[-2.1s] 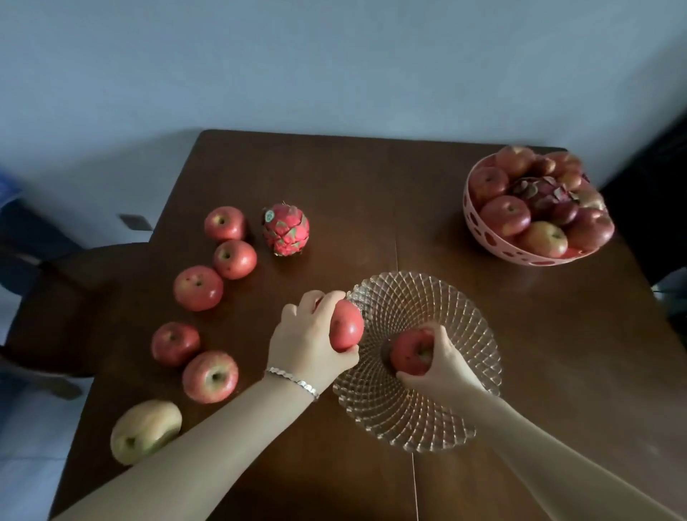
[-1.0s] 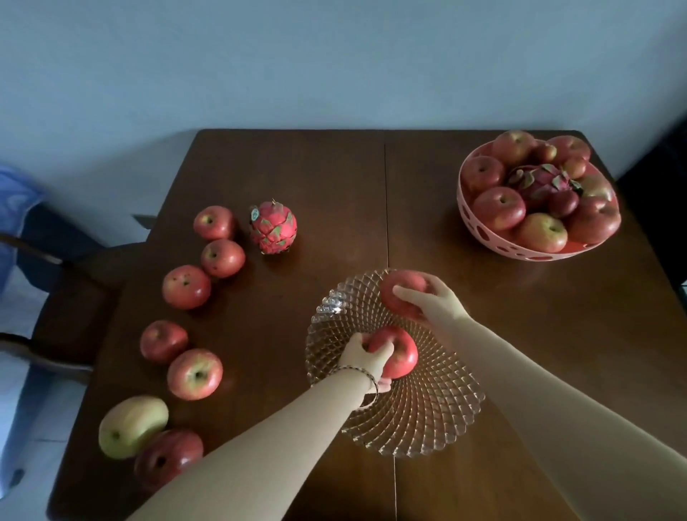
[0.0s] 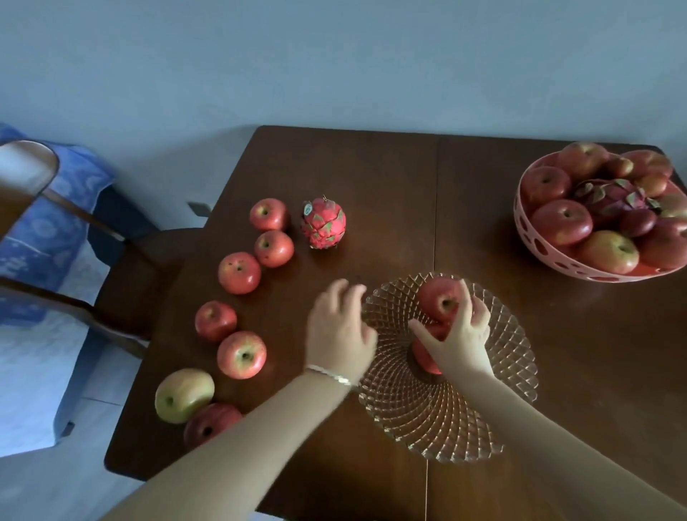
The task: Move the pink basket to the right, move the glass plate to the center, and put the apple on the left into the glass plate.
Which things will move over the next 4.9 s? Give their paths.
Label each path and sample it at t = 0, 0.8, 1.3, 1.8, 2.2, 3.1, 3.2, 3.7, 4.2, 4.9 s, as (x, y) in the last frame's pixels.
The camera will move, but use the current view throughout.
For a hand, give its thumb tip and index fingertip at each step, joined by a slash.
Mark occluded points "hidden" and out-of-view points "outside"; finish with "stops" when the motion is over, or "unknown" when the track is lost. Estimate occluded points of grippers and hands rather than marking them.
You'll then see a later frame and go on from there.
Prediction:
red and yellow apple: (242, 354) (442, 326) (489, 335) (486, 331) (485, 329) (487, 333) (487, 332) (484, 325) stops
yellow-green apple: (185, 395) (185, 395) (185, 395) (185, 395) (185, 395) (185, 395) (185, 395) (185, 395) (185, 395) (193, 383)
left hand: (365, 326)/(358, 286) (454, 376)/(461, 287) (438, 344)/(423, 334) (438, 344)/(425, 334) (438, 343)/(422, 330) (439, 342)/(420, 328) (437, 342)/(419, 328) (442, 344)/(421, 330) (293, 374)/(280, 334) (212, 383)/(200, 358)
right hand: (410, 321)/(461, 280) (425, 327)/(432, 305) (481, 329)/(490, 326) (498, 327)/(506, 328) (473, 351)/(497, 299) (472, 318)/(506, 309) (469, 329)/(495, 308) (466, 324)/(477, 286) (380, 354)/(377, 322) (192, 458)/(230, 407)

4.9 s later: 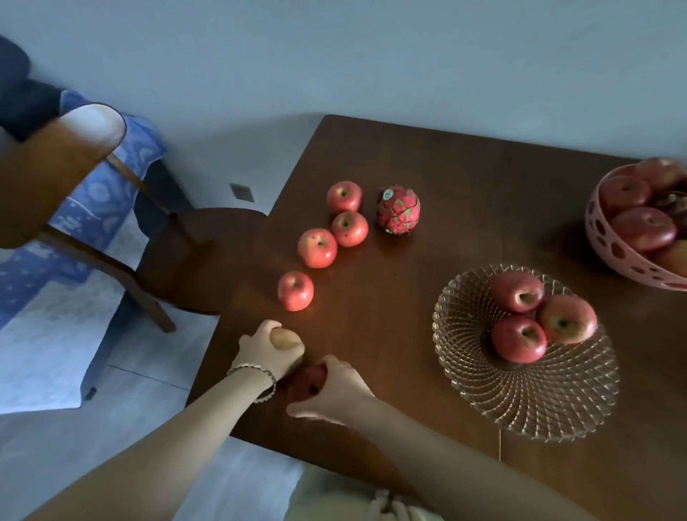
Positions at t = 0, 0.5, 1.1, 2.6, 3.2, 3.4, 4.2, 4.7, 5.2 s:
dark red apple: (308, 384) (588, 363) (574, 362) (584, 364) stops
yellow-green apple: (283, 344) (459, 340) (525, 378) (525, 396) (527, 386) (530, 388) (525, 389) (533, 400) (533, 400)
red apple: (295, 290) (295, 290) (295, 290) (294, 291) (393, 300) (507, 343) (482, 367) stops
left hand: (302, 345)/(284, 323) (486, 354)/(450, 303) (551, 407)/(508, 353) (354, 310)/(338, 270) (415, 321)/(397, 279) (523, 375)/(514, 307) (491, 391)/(478, 344) (463, 366)/(468, 319) (342, 265)/(322, 224)
right hand: (289, 411)/(314, 371) (551, 392)/(572, 349) (559, 379)/(587, 348) (509, 360)/(508, 351) (506, 396)/(510, 348) (517, 404)/(513, 352) (525, 404)/(516, 349) (479, 368)/(475, 338) (481, 373)/(463, 335)

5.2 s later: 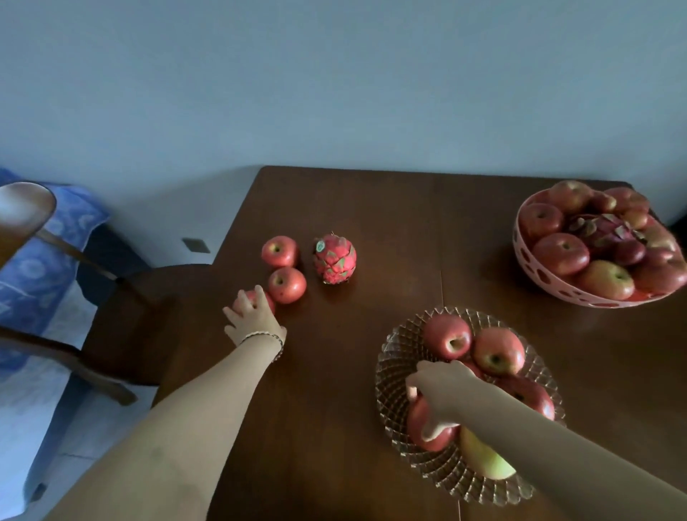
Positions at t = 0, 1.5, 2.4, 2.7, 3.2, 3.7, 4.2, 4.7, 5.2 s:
red apple: (252, 305) (420, 364) (419, 372) (423, 370) (417, 366) stops
red apple with dark spots: (287, 285) (287, 285) (287, 285) (287, 285) (289, 282) (293, 292) (392, 308) (463, 340) (456, 345)
red apple: (279, 252) (279, 252) (279, 252) (279, 252) (279, 252) (284, 249) (313, 277) (451, 396) (460, 405)
left hand: (279, 325)/(255, 285) (433, 390)/(422, 331) (446, 407)/(403, 341) (445, 397)/(409, 334) (284, 268)/(295, 265) (293, 259)/(281, 233) (336, 290)/(314, 256) (482, 426)/(451, 352) (498, 411)/(442, 359)
right hand: (425, 431)/(407, 387) (425, 439)/(422, 399) (443, 359)/(429, 314) (446, 340)/(441, 310) (330, 285)/(333, 266) (270, 300)/(296, 270) (363, 324)/(381, 281) (457, 339)/(461, 317) (452, 337)/(443, 315)

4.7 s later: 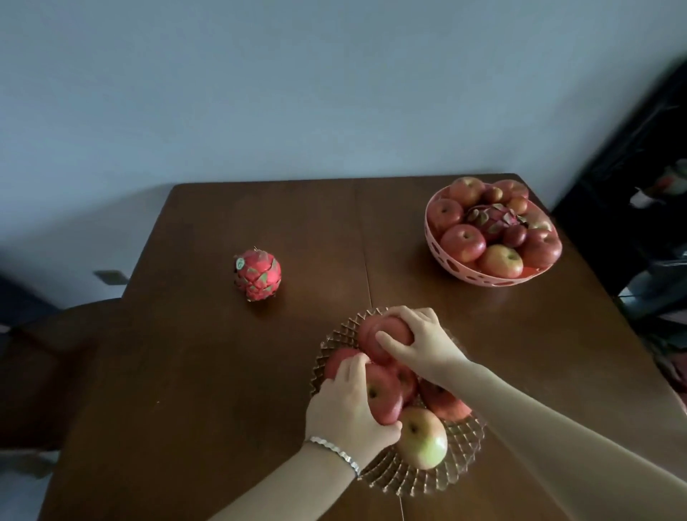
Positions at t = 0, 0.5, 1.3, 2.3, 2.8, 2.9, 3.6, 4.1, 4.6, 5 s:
red apple with dark spots: (384, 336) (380, 343) (368, 343) (319, 311) (356, 288) (371, 303) (382, 342) (385, 353) stops
red apple: (375, 393) (384, 400) (385, 401) (384, 401) (384, 401) (384, 401) (384, 401) (394, 413) (390, 412) (390, 410)
left hand: (403, 416)/(370, 350) (415, 399)/(365, 359) (395, 395)/(370, 375) (327, 306)/(312, 290) (353, 305)/(347, 257) (364, 327)/(366, 271) (377, 352)/(371, 315) (416, 402)/(357, 351) (404, 396)/(370, 375) (401, 393)/(362, 356)
right hand: (376, 337)/(379, 315) (370, 336)/(362, 315) (384, 324)/(365, 314) (334, 325)/(327, 316) (345, 284)/(342, 276) (357, 317)/(358, 290) (382, 355)/(379, 337) (383, 339)/(378, 323) (384, 349)/(374, 324) (384, 355)/(371, 323)

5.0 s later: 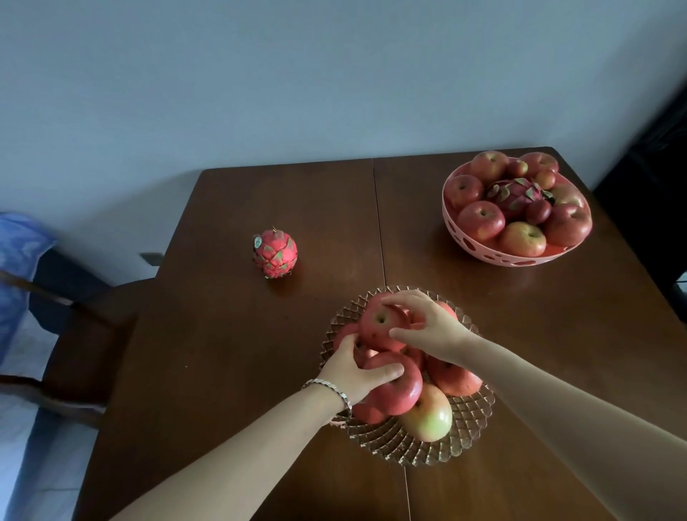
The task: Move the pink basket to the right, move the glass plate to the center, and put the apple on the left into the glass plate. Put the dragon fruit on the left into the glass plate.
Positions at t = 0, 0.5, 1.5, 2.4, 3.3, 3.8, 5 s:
dragon fruit with sticker: (275, 252) (276, 250) (463, 273) (439, 342) (433, 335) stops
glass plate: (407, 375) (407, 375) (407, 375) (407, 375) (407, 375) (401, 343) (371, 226)
left hand: (403, 367)/(369, 332) (306, 255)/(267, 242) (437, 306)/(422, 248) (403, 360)/(397, 311) (383, 345)/(316, 321) (382, 311)/(339, 316) (335, 190)/(322, 203)
right hand: (389, 330)/(377, 299) (352, 264)/(343, 255) (457, 238)/(476, 219) (428, 312)/(434, 298) (465, 302)/(484, 307) (433, 273)/(432, 284) (430, 187)/(425, 197)

